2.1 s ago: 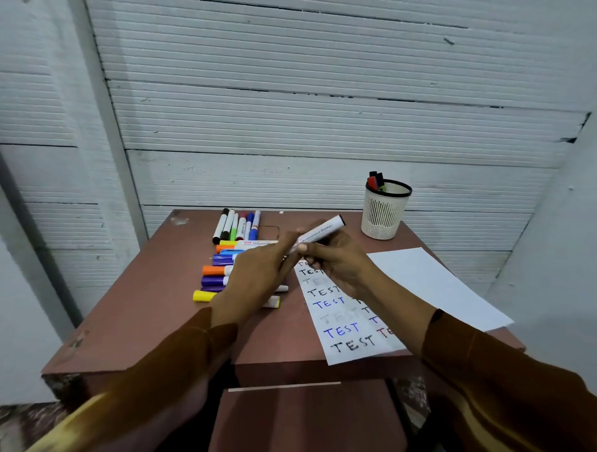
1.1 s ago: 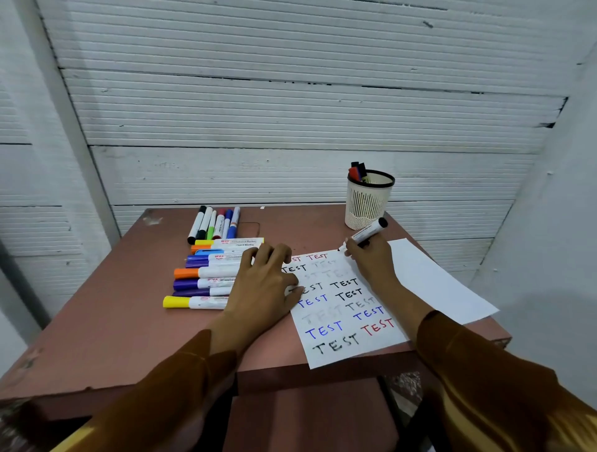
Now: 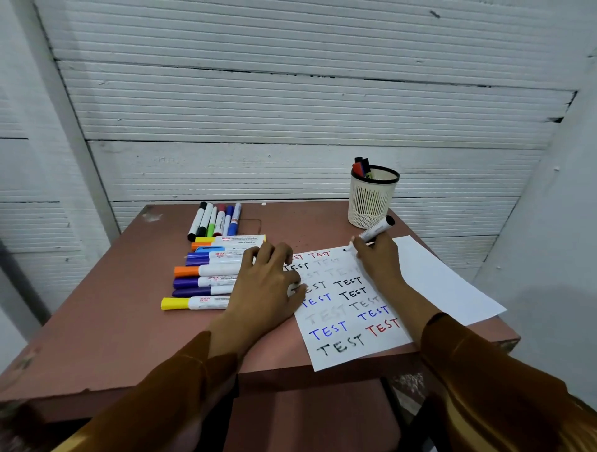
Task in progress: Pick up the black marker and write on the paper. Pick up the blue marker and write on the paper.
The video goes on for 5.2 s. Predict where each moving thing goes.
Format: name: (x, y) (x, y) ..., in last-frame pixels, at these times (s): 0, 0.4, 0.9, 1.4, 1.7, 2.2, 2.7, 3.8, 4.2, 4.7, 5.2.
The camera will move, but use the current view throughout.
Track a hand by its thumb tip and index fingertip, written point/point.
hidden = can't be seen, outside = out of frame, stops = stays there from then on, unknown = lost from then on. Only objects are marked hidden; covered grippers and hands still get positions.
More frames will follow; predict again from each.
black-capped white marker: (371, 232) (354, 230) (317, 232) (269, 236) (213, 247) (188, 247) (176, 289) hidden hidden (169, 324) (169, 324)
left hand: (302, 280)/(292, 281) (284, 274)/(291, 242) (281, 252)/(285, 241) (246, 217)/(250, 220) (201, 219)/(217, 224) (166, 213)/(179, 216) (182, 248)/(184, 237) (214, 283)/(218, 252) (218, 291)/(220, 250) (211, 282)/(221, 251) (212, 286)/(210, 272)
right hand: (353, 237)/(358, 239) (344, 231)/(361, 225) (327, 227)/(343, 218) (293, 237)/(302, 234) (249, 258)/(256, 245) (232, 251)/(239, 247) (223, 286)/(228, 281) (207, 297)/(225, 253) (210, 301)/(224, 256) (235, 230)/(243, 237) (226, 213)/(236, 221)

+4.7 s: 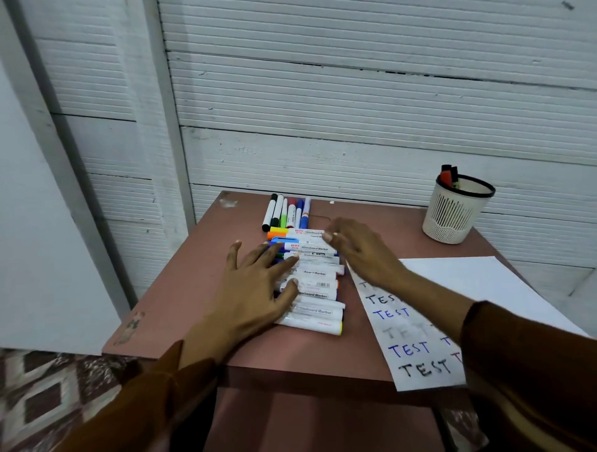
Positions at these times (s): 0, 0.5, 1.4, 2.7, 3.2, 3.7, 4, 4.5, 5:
thick blue marker with orange label: (305, 212) (304, 213) (356, 210) (386, 275) (396, 269) (466, 238) (465, 235) (451, 243) (444, 244)
left hand: (296, 278)/(299, 248) (291, 281)/(286, 267) (293, 281)/(283, 272) (342, 301)/(342, 276) (365, 290)/(357, 273) (368, 296)/(355, 288) (368, 300)/(353, 300) stops
right hand: (322, 230)/(321, 236) (304, 210)/(308, 218) (373, 232)/(369, 221) (355, 282)/(352, 274) (364, 282)/(373, 279) (435, 235)/(437, 239) (435, 246)/(436, 247) (423, 248)/(422, 256) (420, 249)/(426, 254)

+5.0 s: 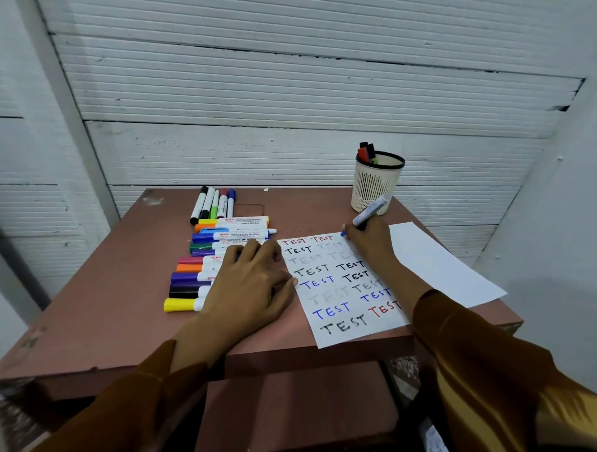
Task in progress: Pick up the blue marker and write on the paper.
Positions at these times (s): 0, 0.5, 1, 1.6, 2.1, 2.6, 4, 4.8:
thick blue marker with orange label: (366, 214) (363, 215) (363, 204) (308, 224) (297, 245) (290, 244) (205, 245) (205, 245)
left hand: (294, 277)/(283, 281) (293, 277)/(282, 283) (263, 270)/(274, 236) (262, 260)/(270, 238) (266, 253)/(272, 250) (265, 254)/(269, 243) (175, 201)/(183, 199) (169, 224)/(177, 237)
right hand: (346, 223)/(352, 226) (345, 223)/(352, 227) (343, 213)/(357, 207) (309, 222)/(317, 220) (317, 253)/(320, 239) (308, 250)/(304, 247) (246, 201)/(250, 211) (230, 189)/(237, 197)

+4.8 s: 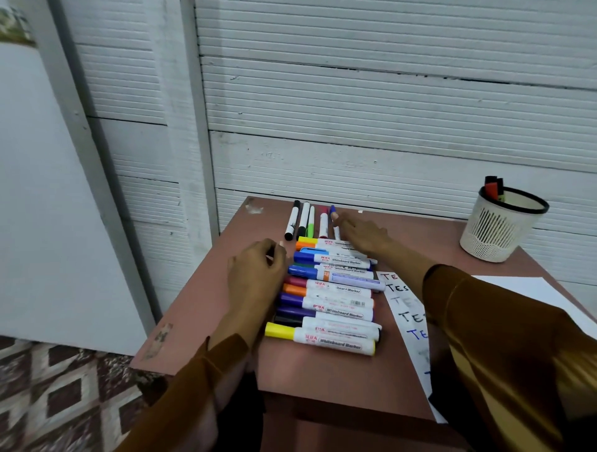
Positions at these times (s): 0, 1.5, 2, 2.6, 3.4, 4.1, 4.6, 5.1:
slim blue-capped white marker: (335, 222) (409, 253) (512, 250) (497, 264) (491, 264) (500, 261) (467, 247) (422, 254)
left hand: (279, 241)/(283, 254) (382, 266)/(372, 268) (393, 294)/(392, 273) (410, 303)/(406, 296) (408, 300)/(398, 297) (416, 294)/(409, 287) (390, 273)/(402, 258) (377, 270)/(380, 262)
right hand: (335, 212)/(335, 218) (384, 266)/(384, 259) (485, 245)/(493, 250) (468, 272)/(476, 272) (467, 272)/(478, 272) (470, 260)/(477, 264) (459, 242)/(495, 236) (426, 248)/(462, 230)

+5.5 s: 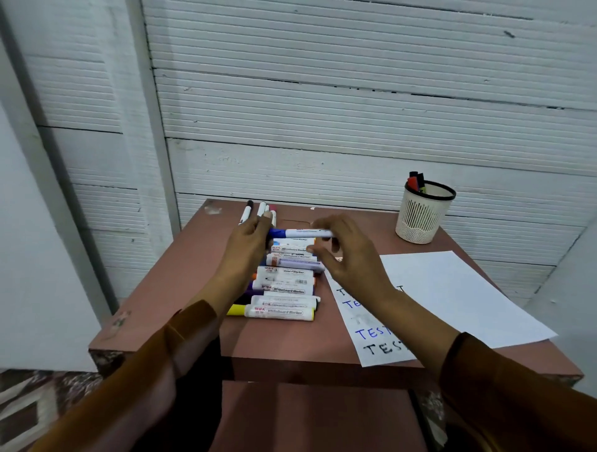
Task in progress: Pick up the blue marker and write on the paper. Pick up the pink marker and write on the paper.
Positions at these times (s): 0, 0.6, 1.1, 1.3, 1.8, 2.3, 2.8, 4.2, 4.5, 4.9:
slim blue-capped white marker: (298, 233) (279, 227) (277, 248) (277, 251) stops
pink-capped white marker: (272, 215) (272, 215) (272, 215) (272, 215) (272, 215) (272, 215) (280, 217) (361, 216) (403, 212) (412, 238)
left hand: (269, 211)/(277, 231) (245, 207)/(250, 236) (218, 230)/(228, 236) (220, 237)/(229, 242) (224, 241)/(228, 245) (232, 243)/(232, 242) (233, 244)/(232, 239) (352, 224)/(342, 215) (363, 229)/(349, 211) (378, 280)/(362, 270)
right hand: (312, 238)/(311, 231) (284, 222)/(285, 217) (295, 247)/(292, 240) (294, 246)/(290, 241) (291, 238)/(289, 239) (266, 223)/(271, 220) (275, 208)/(281, 229) (353, 223)/(353, 219) (398, 207)/(399, 210) (397, 239)/(397, 242)

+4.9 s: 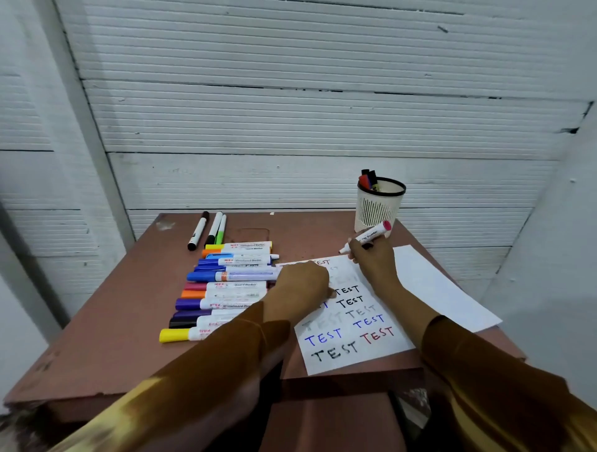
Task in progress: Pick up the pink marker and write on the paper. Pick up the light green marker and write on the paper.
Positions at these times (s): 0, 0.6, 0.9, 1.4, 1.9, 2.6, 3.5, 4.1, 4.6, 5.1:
pink-capped white marker: (366, 237) (359, 242) (364, 242) (370, 240) (367, 236) (319, 233) (250, 243) (224, 281) (224, 282) (228, 283)
left hand: (334, 283)/(319, 274) (335, 288)/(319, 281) (334, 287)/(319, 278) (335, 288)/(319, 280) (304, 264)/(319, 252) (290, 238)/(289, 231) (208, 199)/(222, 216) (154, 236)/(158, 245) (161, 247)/(160, 249) (173, 251)/(170, 254)
right hand: (350, 240)/(351, 243) (344, 245)/(350, 251) (349, 243)/(356, 248) (353, 244)/(357, 248) (357, 237)/(386, 224) (319, 231)/(340, 226) (235, 238)/(233, 241) (229, 284)/(234, 268) (231, 288)/(233, 272) (225, 258)/(228, 245)

